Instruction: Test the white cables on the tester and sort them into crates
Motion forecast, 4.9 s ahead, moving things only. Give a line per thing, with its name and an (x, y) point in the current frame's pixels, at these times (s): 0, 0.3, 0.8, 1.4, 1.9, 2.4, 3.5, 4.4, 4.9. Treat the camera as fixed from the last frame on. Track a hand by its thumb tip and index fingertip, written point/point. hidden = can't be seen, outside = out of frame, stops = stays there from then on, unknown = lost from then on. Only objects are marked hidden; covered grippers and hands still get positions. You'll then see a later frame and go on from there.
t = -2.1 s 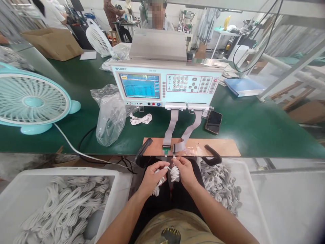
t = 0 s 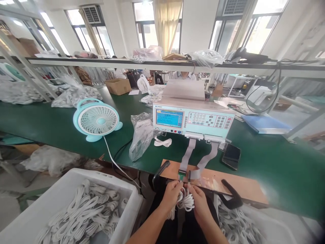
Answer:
coiled white cable: (172, 210) (174, 213) (179, 224) (195, 214) (193, 224) outside (189, 201) (185, 199) (188, 197)
left hand: (184, 181)/(181, 191) (183, 184)/(181, 192) (183, 193)/(184, 202) (186, 207)/(185, 201) (190, 210)/(189, 209) (193, 237)/(199, 243) (185, 193)/(186, 196) (182, 185)/(183, 191) (170, 190)/(170, 191)
right hand: (189, 185)/(185, 185) (189, 185)/(186, 187) (225, 226)/(231, 236) (198, 210)/(192, 214) (190, 223)/(187, 217) (197, 215)/(198, 236) (188, 187)/(188, 191) (188, 186)/(186, 188) (188, 189)/(188, 186)

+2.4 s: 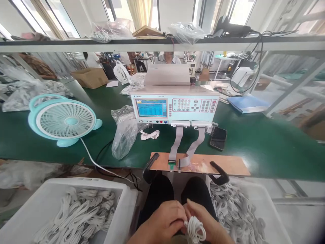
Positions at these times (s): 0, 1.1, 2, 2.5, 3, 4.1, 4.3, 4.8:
coiled white cable: (196, 230) (180, 188) (176, 186) (179, 184) (178, 185) (176, 188) (175, 189) (177, 186)
coiled white cable: hidden hidden hidden hidden hidden (47, 213) (109, 220) (168, 193)
coiled white cable: hidden hidden hidden hidden hidden (53, 228) (103, 229) (161, 202)
left hand: (184, 221)/(190, 225) (176, 181)/(177, 183) (172, 174)/(174, 180) (158, 183)/(159, 182) (100, 214)/(102, 205) (58, 207)/(59, 198) (113, 200)/(113, 197) (172, 178)/(174, 179)
right hand: (188, 199)/(190, 218) (178, 175)/(178, 179) (178, 174)/(177, 176) (178, 177)/(179, 174) (179, 175)/(180, 174) (176, 175)/(176, 180) stops

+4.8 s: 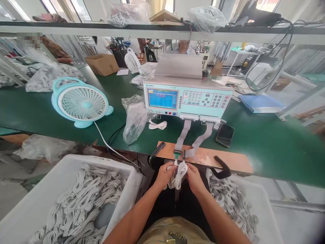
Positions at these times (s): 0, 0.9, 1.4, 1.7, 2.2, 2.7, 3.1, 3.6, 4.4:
left hand: (177, 167)/(178, 168) (177, 163)/(179, 167) stops

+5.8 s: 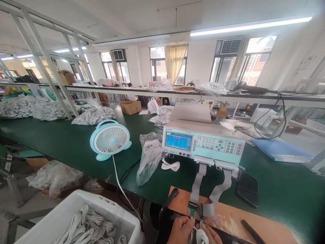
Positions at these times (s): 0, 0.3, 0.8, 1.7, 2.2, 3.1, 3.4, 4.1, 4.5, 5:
coiled white cable: (202, 237) (199, 239) outside outside outside stops

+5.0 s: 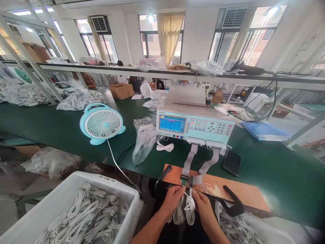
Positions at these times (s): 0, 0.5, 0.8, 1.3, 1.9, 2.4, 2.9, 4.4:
coiled white cable: (190, 209) (188, 229) (176, 173) (170, 151) stops
coiled white cable: (179, 213) (178, 234) (172, 227) (174, 219) (193, 227) (197, 228) (203, 243) (192, 205)
coiled white cable: (171, 217) (169, 229) (167, 238) (172, 230) hidden hidden (174, 207) (181, 207)
left hand: (185, 186)/(184, 197) (183, 203)/(182, 217) (167, 190)/(174, 205) (170, 190)/(173, 199) (191, 222)/(191, 202) (190, 220)/(189, 212) (193, 233)/(197, 233) (186, 195)/(186, 205)
right hand: (192, 191)/(189, 196) (186, 203)/(189, 214) (175, 156)/(176, 162) (179, 210)/(179, 205) (195, 220)/(188, 220) (196, 224)/(193, 219) (199, 212)/(199, 230) (191, 191)/(190, 196)

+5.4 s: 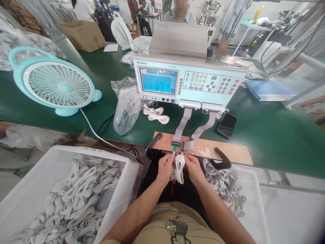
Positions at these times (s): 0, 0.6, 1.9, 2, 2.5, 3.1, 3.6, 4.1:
coiled white cable: (172, 174) (170, 177) (179, 190) (181, 186) (188, 184) (174, 186) (182, 169) (181, 169)
left hand: (175, 155)/(178, 158) (175, 154)/(175, 162) (173, 163)/(173, 170) (175, 164)/(174, 171) (185, 180)/(190, 179) (177, 168)/(178, 169) (178, 162)/(179, 163) (177, 160)/(176, 166)
right hand: (182, 156)/(179, 157) (182, 155)/(178, 156) (206, 194)/(207, 192) (195, 195)/(191, 190) (189, 181)/(187, 181) (178, 184)/(172, 184) (182, 159)/(180, 162) (182, 156)/(180, 159)

